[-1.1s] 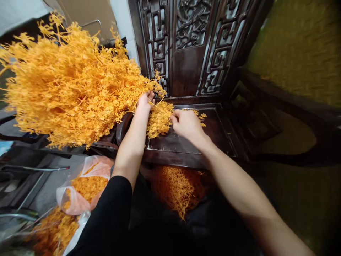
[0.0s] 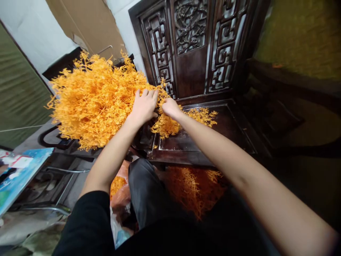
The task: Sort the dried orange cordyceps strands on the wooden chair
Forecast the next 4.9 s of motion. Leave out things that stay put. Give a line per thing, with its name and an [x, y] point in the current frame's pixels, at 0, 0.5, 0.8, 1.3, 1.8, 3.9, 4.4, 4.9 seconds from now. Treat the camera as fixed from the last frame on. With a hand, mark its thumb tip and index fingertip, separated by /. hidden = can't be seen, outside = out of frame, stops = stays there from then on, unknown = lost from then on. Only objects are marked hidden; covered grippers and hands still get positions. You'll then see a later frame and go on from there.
branching orange sprig: hidden [153, 106] [216, 136] [205, 140] [195, 142] hidden [177, 150] [172, 150]
left hand: [163, 113]/[161, 93] [152, 109]/[142, 84] [156, 106]/[147, 84] [211, 138]/[209, 128] [196, 132]/[196, 132] unknown

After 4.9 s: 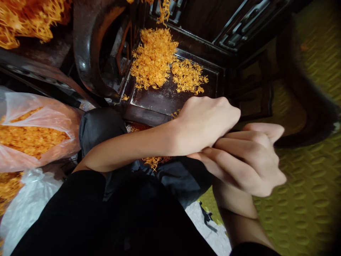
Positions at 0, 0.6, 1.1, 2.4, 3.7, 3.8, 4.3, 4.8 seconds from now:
branching orange sprig: [176, 114] [176, 114] hidden [207, 109] [183, 111] [184, 111] [184, 113] [189, 96]
right hand: [197, 148]/[205, 149] [195, 146]/[203, 147] [193, 151]/[204, 145] [197, 119]/[209, 106] [203, 99]/[190, 103] [200, 101]/[194, 97] [191, 111]/[189, 108] [190, 106]/[198, 91]

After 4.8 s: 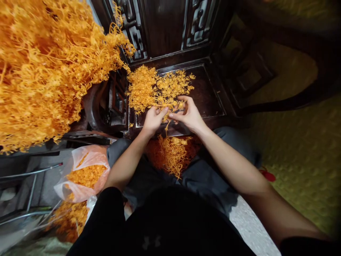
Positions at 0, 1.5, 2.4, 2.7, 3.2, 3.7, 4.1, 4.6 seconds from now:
branching orange sprig: [169, 107] [165, 109] [166, 110] [172, 111] [174, 110] [174, 112] [170, 110] [170, 112]
left hand: [171, 107]/[170, 109] [175, 110]/[171, 108] [174, 111]/[171, 110] [180, 117]/[178, 115] [178, 119]/[177, 119] [178, 121]/[177, 121] [177, 112]/[174, 112] [171, 122]/[169, 124]
right hand: [170, 115]/[177, 99] [173, 104]/[171, 108] [183, 99]/[182, 98] [178, 92]/[181, 102] [183, 89]/[183, 97] [190, 79]/[187, 89] [179, 96]/[180, 102] [179, 95]/[180, 92]

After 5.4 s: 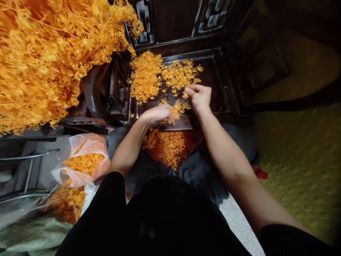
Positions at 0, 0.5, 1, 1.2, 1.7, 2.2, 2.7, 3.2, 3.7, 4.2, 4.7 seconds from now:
left hand: [176, 120]/[177, 121] [175, 118]/[172, 120] [179, 120]/[175, 124] [177, 115]/[176, 119] [174, 112]/[174, 111] [178, 115]/[177, 113] [177, 119]/[170, 94] [176, 116]/[174, 100] [173, 116]/[177, 110] [170, 120]/[172, 116] [171, 115]/[171, 114]
right hand: [189, 84]/[189, 85] [184, 88]/[179, 87] [190, 90]/[188, 79] [172, 107]/[166, 99] [172, 104]/[167, 107] [189, 86]/[188, 83] [174, 112]/[168, 111] [176, 96]/[180, 95] [182, 91]/[185, 92] [203, 75]/[193, 84] [248, 64]/[203, 64]

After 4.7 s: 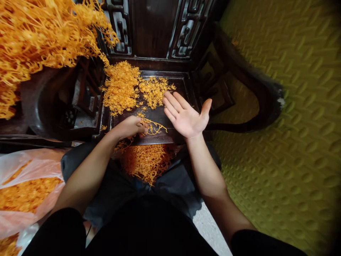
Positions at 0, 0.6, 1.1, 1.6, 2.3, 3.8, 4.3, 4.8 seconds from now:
branching orange sprig: [149, 126] [149, 126] [151, 125] [151, 128] [156, 132] [155, 116] [164, 125] [148, 126]
left hand: [148, 131]/[148, 129] [150, 130]/[149, 130] [151, 131]/[150, 129] [149, 130]/[149, 130] [152, 135]/[151, 135] [150, 120]/[153, 119] [159, 126]/[157, 130] [148, 115]/[153, 114]
right hand: [210, 96]/[176, 89] [195, 98]/[185, 117] [189, 96]/[185, 115] [158, 119]/[158, 103] [154, 122]/[155, 120] [166, 150]/[166, 143] [166, 113]/[171, 113] [163, 110]/[166, 104]

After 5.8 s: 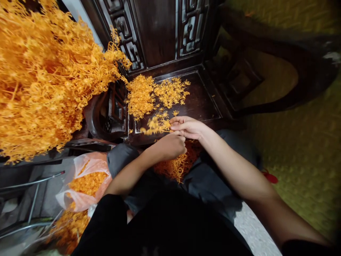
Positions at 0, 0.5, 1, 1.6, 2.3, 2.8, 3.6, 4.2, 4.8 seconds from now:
branching orange sprig: [159, 125] [165, 114] [167, 114] [174, 119] [167, 111] [165, 108] [166, 116] [168, 115] [168, 110]
left hand: [181, 149]/[178, 153] [177, 122]/[175, 120] unknown
right hand: [172, 128]/[170, 122] [173, 118]/[177, 114] [168, 122]/[167, 112] [193, 99]/[195, 99] [188, 104]/[185, 98] [185, 108]/[184, 94] [189, 92]/[186, 99] [194, 84]/[189, 100] [170, 113]/[170, 93]

